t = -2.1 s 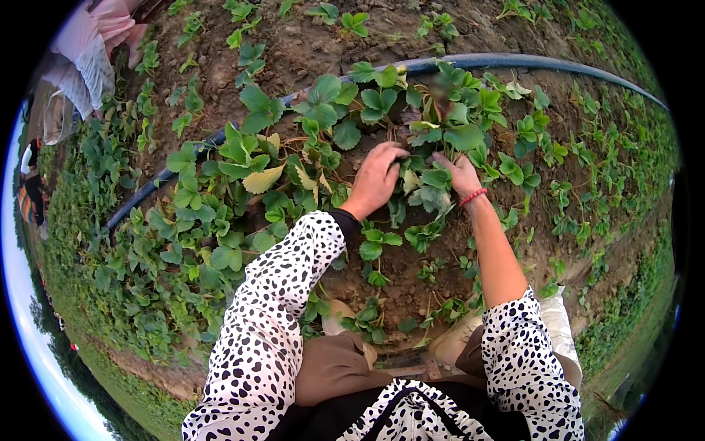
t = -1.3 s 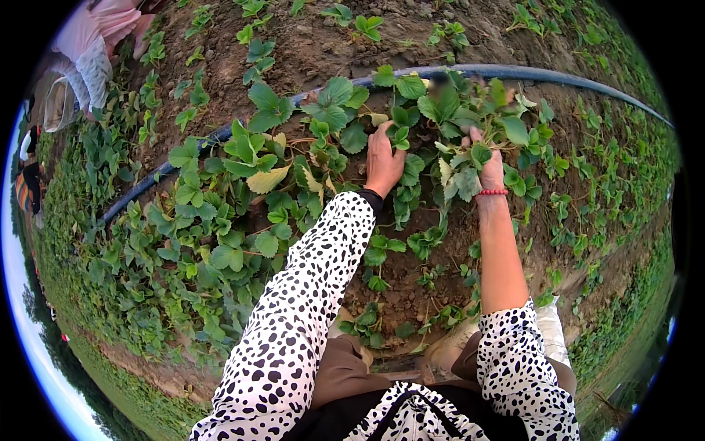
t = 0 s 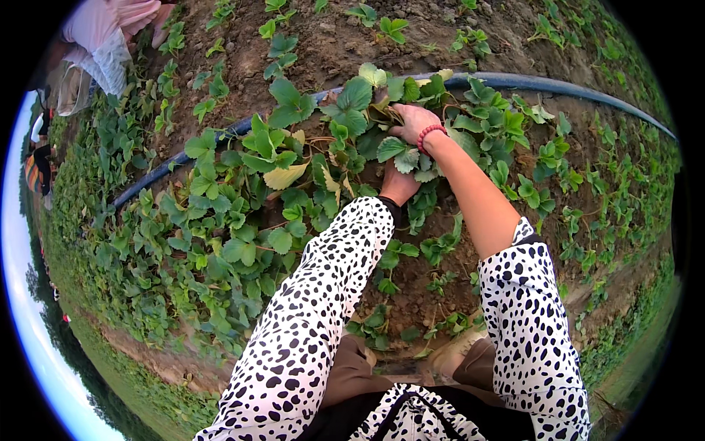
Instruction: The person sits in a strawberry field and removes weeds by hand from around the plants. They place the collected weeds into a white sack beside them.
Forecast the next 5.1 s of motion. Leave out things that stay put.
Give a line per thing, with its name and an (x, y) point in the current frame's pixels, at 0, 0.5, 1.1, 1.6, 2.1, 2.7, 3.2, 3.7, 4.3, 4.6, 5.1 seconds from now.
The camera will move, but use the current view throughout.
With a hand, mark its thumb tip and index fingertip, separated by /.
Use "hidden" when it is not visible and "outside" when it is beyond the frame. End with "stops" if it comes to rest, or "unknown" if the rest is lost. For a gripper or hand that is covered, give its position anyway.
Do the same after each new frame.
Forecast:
bunch of green leafy plants: (399, 116) (451, 115) (493, 125) (461, 114) (433, 120) (489, 129) (514, 157) (611, 414) (548, 394) (549, 360) hidden
left hand: (429, 169)/(422, 148) (413, 156)/(420, 135) (410, 142)/(409, 136) (416, 119)/(414, 116) (399, 119)/(393, 112) (416, 129)/(410, 117) (373, 153)/(374, 138) (497, 376)/(512, 365) (456, 361)/(468, 347) (440, 350)/(449, 335) (411, 335)/(423, 322)
right hand: (391, 129)/(394, 110) (448, 122)/(447, 118) (489, 126)/(486, 124) (457, 131)/(457, 124) (420, 148)/(423, 143) (493, 154)/(482, 134) (533, 183)/(531, 170) (599, 417)/(607, 410) (528, 402)/(545, 398) (540, 363)/(551, 355) (557, 392)/(565, 382)

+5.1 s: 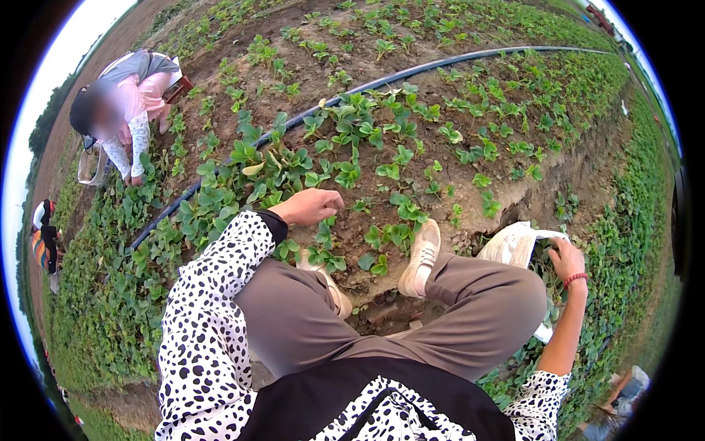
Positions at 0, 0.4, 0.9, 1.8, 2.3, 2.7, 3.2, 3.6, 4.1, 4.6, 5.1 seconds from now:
left hand: (332, 212)/(339, 204) (326, 198)/(340, 190) (345, 149)/(352, 140) (331, 136)/(338, 115) (349, 129)/(357, 126) (342, 136)/(350, 131) (340, 142)/(348, 134) (347, 144)/(351, 135) (342, 144)/(346, 136) (351, 136)/(349, 128) (355, 127)/(353, 127)
right hand: (548, 251)/(550, 240) (421, 183)/(414, 176) (380, 134)/(377, 130) (367, 140)/(368, 137) (367, 141)/(368, 137) (360, 135)/(360, 134) (366, 139)/(369, 144) (350, 139)/(355, 147) (350, 142)/(353, 144) (381, 139)/(383, 140) (359, 129)/(360, 127)

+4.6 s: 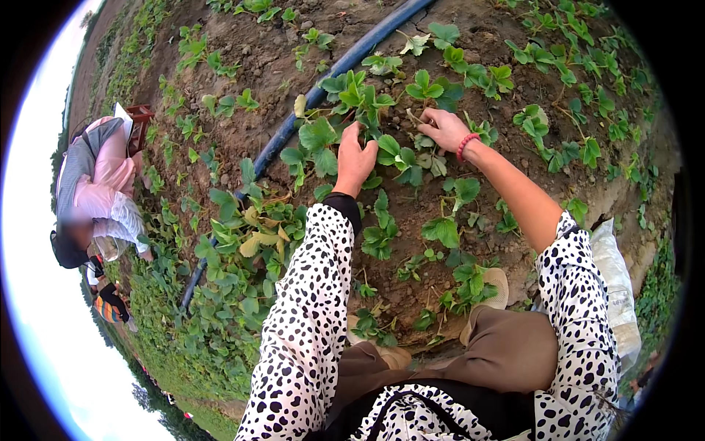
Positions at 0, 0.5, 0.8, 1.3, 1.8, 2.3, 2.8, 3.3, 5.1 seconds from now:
bunch of green leafy plants: hidden hidden (395, 121) (452, 101) (379, 112) (417, 98) (356, 117) (424, 87) (404, 70)
left hand: (375, 139)/(367, 121) (378, 116)/(374, 113) (377, 119)/(377, 118) (373, 123)/(370, 122) (387, 139)/(383, 129) (402, 149)/(396, 128) (413, 159)/(397, 126) (411, 156)/(398, 129) (343, 143)/(336, 126)
right hand: (425, 127)/(427, 123) (384, 119)/(385, 111) (398, 123)/(400, 120) (438, 117)/(442, 113) (385, 122)/(384, 113) (408, 115)/(405, 105) (377, 117)/(375, 114) (412, 89)/(416, 88) (400, 95)/(404, 86)

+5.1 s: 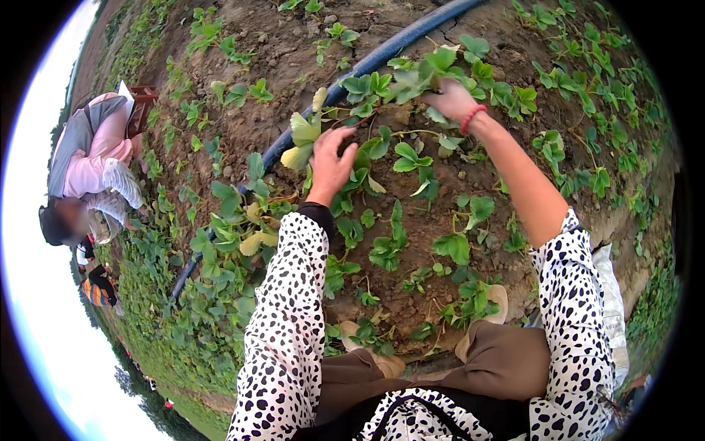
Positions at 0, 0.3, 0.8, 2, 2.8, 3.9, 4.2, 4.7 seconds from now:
bunch of green leafy plants: (424, 77) (362, 127) (372, 139) (371, 133) (362, 145) (403, 120) (405, 100) (399, 148)
left hand: (355, 147)/(349, 129) (367, 159)/(360, 141) (349, 143)/(349, 134) (359, 125)/(358, 111) (347, 161)/(344, 137) (383, 114)/(376, 119) (385, 118)/(376, 121) (370, 120)/(366, 121)
right hand: (419, 102)/(422, 94) (372, 121)/(369, 114) (374, 130)/(371, 109) (374, 128)/(371, 124) (373, 133)/(375, 129) (403, 111)/(404, 107) (408, 91)/(408, 91) (397, 129)/(394, 123)

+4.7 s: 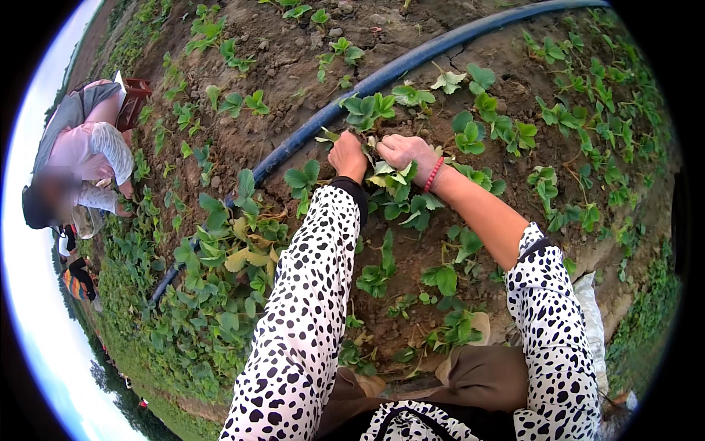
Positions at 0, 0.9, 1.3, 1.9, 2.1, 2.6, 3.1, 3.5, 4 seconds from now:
bunch of green leafy plants: (391, 174) (348, 162) (345, 163) (367, 162) (366, 165) (371, 166) (403, 155) (414, 64) (374, 88)
left hand: (363, 141)/(358, 142) (354, 177)/(351, 174) (358, 176)/(358, 172) (363, 133)/(374, 125) (364, 127)/(373, 123) (373, 127)/(371, 129) (365, 132)/(363, 134) (379, 216)/(375, 211) (376, 216)/(377, 215)
right hand: (390, 155)/(388, 148) (359, 150)/(359, 143) (357, 149)/(353, 136) (360, 165)/(358, 160) (355, 163)/(354, 158) (360, 165)/(361, 163) (400, 159)/(396, 161) (428, 81)/(435, 78) (404, 100)/(404, 87)

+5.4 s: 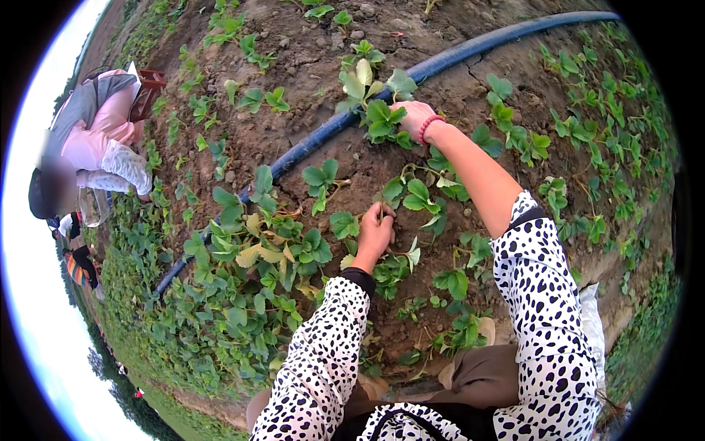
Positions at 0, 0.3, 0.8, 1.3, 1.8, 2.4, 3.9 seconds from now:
bunch of green leafy plants: (374, 101) (384, 103) (490, 99) (341, 233) (597, 360) (588, 370) hidden
left hand: (390, 217)/(393, 215) (389, 216)/(391, 214) (388, 204)/(392, 201) (321, 247)/(330, 232) (459, 425)/(482, 388) (334, 360)/(340, 329) (290, 351)/(299, 348)
right hand: (398, 121)/(390, 118) (399, 118)/(402, 112) (470, 127)/(474, 123) (342, 295)/(334, 269) (563, 385)/(567, 369) (569, 384)/(587, 373) (426, 415)/(424, 398)

